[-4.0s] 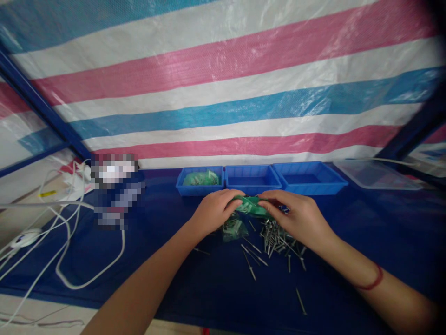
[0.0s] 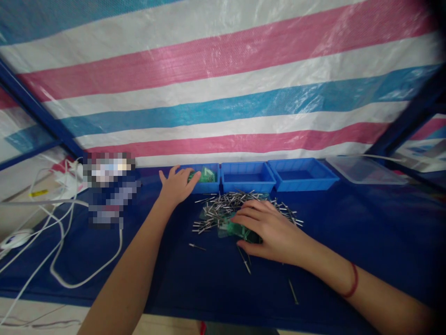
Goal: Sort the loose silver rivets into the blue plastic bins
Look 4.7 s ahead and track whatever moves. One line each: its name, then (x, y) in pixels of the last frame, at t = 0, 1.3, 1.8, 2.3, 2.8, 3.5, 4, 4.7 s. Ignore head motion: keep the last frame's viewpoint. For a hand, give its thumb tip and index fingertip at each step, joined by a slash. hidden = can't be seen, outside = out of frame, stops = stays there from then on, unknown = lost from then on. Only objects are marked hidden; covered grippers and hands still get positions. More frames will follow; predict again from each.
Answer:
small bag of green plastic anchors: (242, 230) (249, 195) (247, 188) (226, 176) (203, 172) hidden hidden hidden
small clear bag of anchors and screws: (224, 228) (224, 228) (224, 228) (224, 228) (224, 228) (224, 228) (230, 224) (235, 209)
left hand: (199, 175)/(196, 173) (240, 193)/(240, 197) (238, 190)/(238, 189) (220, 179)/(215, 176) (197, 171)/(199, 162) (209, 176)/(210, 173) (211, 177)/(215, 168) (221, 179)/(223, 173)
right hand: (240, 241)/(232, 224) (262, 195)/(261, 204) (263, 192)/(257, 191) (262, 198)/(257, 195) (260, 201)/(256, 196) (256, 206)/(249, 202) (240, 233)/(231, 218) (246, 211)/(238, 207)

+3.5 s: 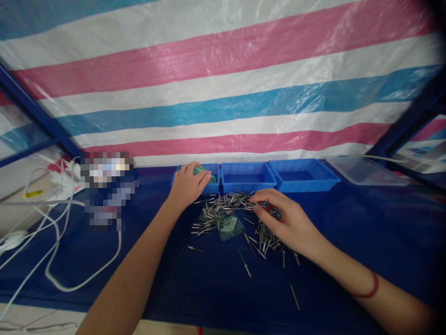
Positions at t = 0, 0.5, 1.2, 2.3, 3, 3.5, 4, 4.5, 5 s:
small clear bag of anchors and screws: (230, 227) (230, 228) (236, 212) (251, 193) (232, 175) (195, 173) hidden hidden hidden
small clear bag of anchors and screws: hidden hidden hidden hidden hidden (214, 213) (214, 213) (216, 211) (220, 190)
left hand: (208, 177)/(210, 173) (211, 178)/(215, 168) (222, 180)/(223, 174) (241, 192)/(244, 199) (220, 177)/(221, 177) (186, 172)/(187, 173) (209, 199)/(201, 205) (213, 206)/(207, 208) (215, 186)/(213, 180)
right hand: (257, 208)/(250, 204) (241, 236)/(231, 220) (246, 214)/(239, 209) (265, 194)/(260, 201) (264, 199)/(260, 186) (263, 201)/(261, 186) (288, 186)/(279, 187) (270, 201)/(262, 203) (263, 205)/(256, 207)

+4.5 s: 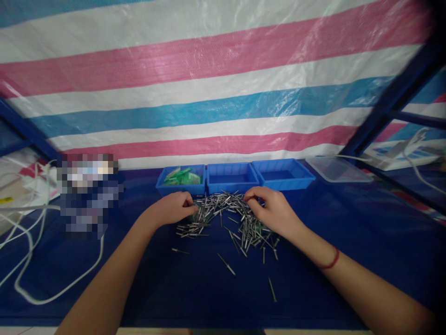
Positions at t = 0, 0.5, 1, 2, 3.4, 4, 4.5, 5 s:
small clear bag of anchors and screws: (198, 213) (200, 192) (230, 197) (222, 187) (182, 175) hidden hidden hidden
left hand: (197, 208)/(192, 210) (198, 189)/(197, 182) (224, 202)/(225, 204) (211, 188)/(212, 177) (200, 188)/(197, 172) (223, 206)/(224, 185) (230, 207)/(228, 191) (224, 197)/(226, 206)
right hand: (251, 201)/(243, 204) (244, 205)/(237, 207) (242, 198)/(242, 206) (245, 198)/(243, 190) (254, 199)/(256, 206) (253, 195)/(253, 199) (249, 190)/(251, 193) (248, 190)/(247, 189)

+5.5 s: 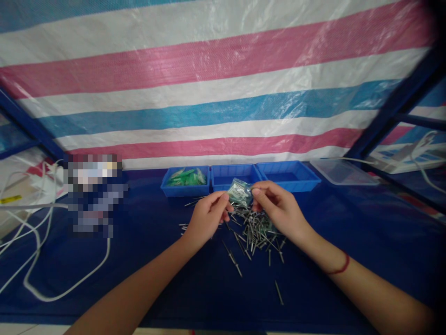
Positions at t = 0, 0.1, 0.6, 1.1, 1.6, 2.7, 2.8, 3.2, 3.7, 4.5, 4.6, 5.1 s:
small clear bag of anchors and screws: (240, 193) (238, 192) (237, 196) (185, 172) (190, 174) hidden hidden hidden hidden hidden hidden hidden
small clear bag of green anchors: (272, 226) (272, 226) (272, 226) (272, 226) (272, 226) (266, 222) (267, 222) (260, 214) (241, 203) (243, 192) (244, 192) (186, 164)
left hand: (231, 196)/(234, 204) (226, 190)/(232, 197) (231, 198)/(230, 188) (176, 170)/(180, 167) (181, 177)/(185, 165) (260, 265)/(259, 213) (260, 267)/(263, 219) (254, 245)/(253, 215) (233, 204)/(234, 206) (229, 196)/(233, 194) (229, 195)/(234, 193) (183, 167)/(180, 157)
right hand: (254, 192)/(251, 192) (254, 193)/(249, 190) (251, 196)/(248, 193) (259, 190)/(257, 186) (270, 198)/(266, 202) (273, 232)/(265, 218) (273, 232)/(266, 220) (264, 217)/(263, 213) (248, 206)/(247, 209) (258, 192)/(250, 188) (258, 190)/(249, 187) (251, 203)/(249, 188)

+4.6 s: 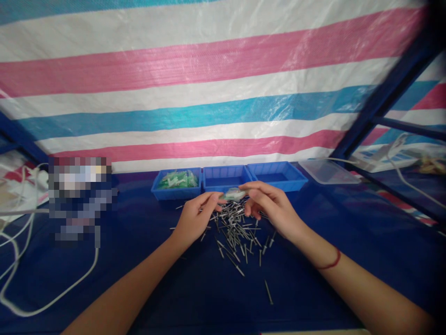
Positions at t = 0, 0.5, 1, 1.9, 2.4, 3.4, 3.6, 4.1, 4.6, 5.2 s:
small clear bag of green anchors: (233, 195) (177, 167) (181, 178) hidden hidden hidden hidden hidden hidden hidden
pile of silver rivets: (233, 227) (233, 227) (233, 227) (222, 224) (222, 222) (222, 225) (222, 226) (224, 227) (232, 225) (233, 223)
left hand: (219, 198)/(224, 195) (173, 171)/(170, 160) (176, 178)/(176, 168) (206, 254)/(197, 204) (226, 236)/(216, 208) (209, 214)/(203, 199) (214, 219)/(209, 202) (221, 225)/(220, 205) (246, 289)/(244, 226) (240, 265)/(237, 218)
right hand: (247, 193)/(239, 189) (240, 205)/(239, 190) (239, 209)/(235, 201) (242, 258)/(234, 205) (231, 241)/(222, 213) (229, 225)/(231, 202) (229, 225)/(230, 202) (227, 223)/(224, 203) (251, 196)/(233, 185) (247, 189)/(253, 174)

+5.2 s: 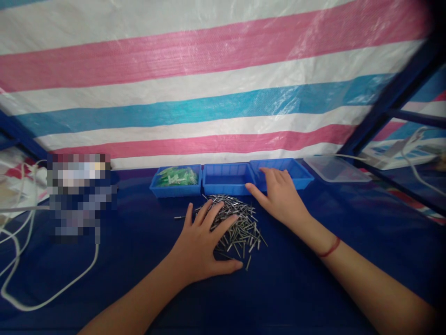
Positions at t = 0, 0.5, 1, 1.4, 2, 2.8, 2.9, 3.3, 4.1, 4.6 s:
pile of silver rivets: (233, 223) (228, 222) (225, 222) (220, 223) (220, 223) (206, 227) (215, 227) (235, 222) (232, 223) (229, 224)
left hand: (239, 266)/(237, 217) (227, 244)/(212, 204) (225, 228)/(225, 208) (204, 198)/(206, 183) (207, 191)/(207, 185) (197, 191)/(200, 182) (198, 192)/(202, 183) (223, 214)/(231, 207) (225, 217)/(233, 214) (225, 213)/(227, 201)
right hand: (248, 187)/(255, 172) (242, 245)/(237, 195) (226, 239)/(223, 214) (233, 211)/(230, 199) (239, 213)/(236, 206) (205, 243)/(204, 248) (225, 217)/(222, 222) (259, 229)/(263, 219) (247, 224)/(248, 223) (240, 205)/(241, 210)

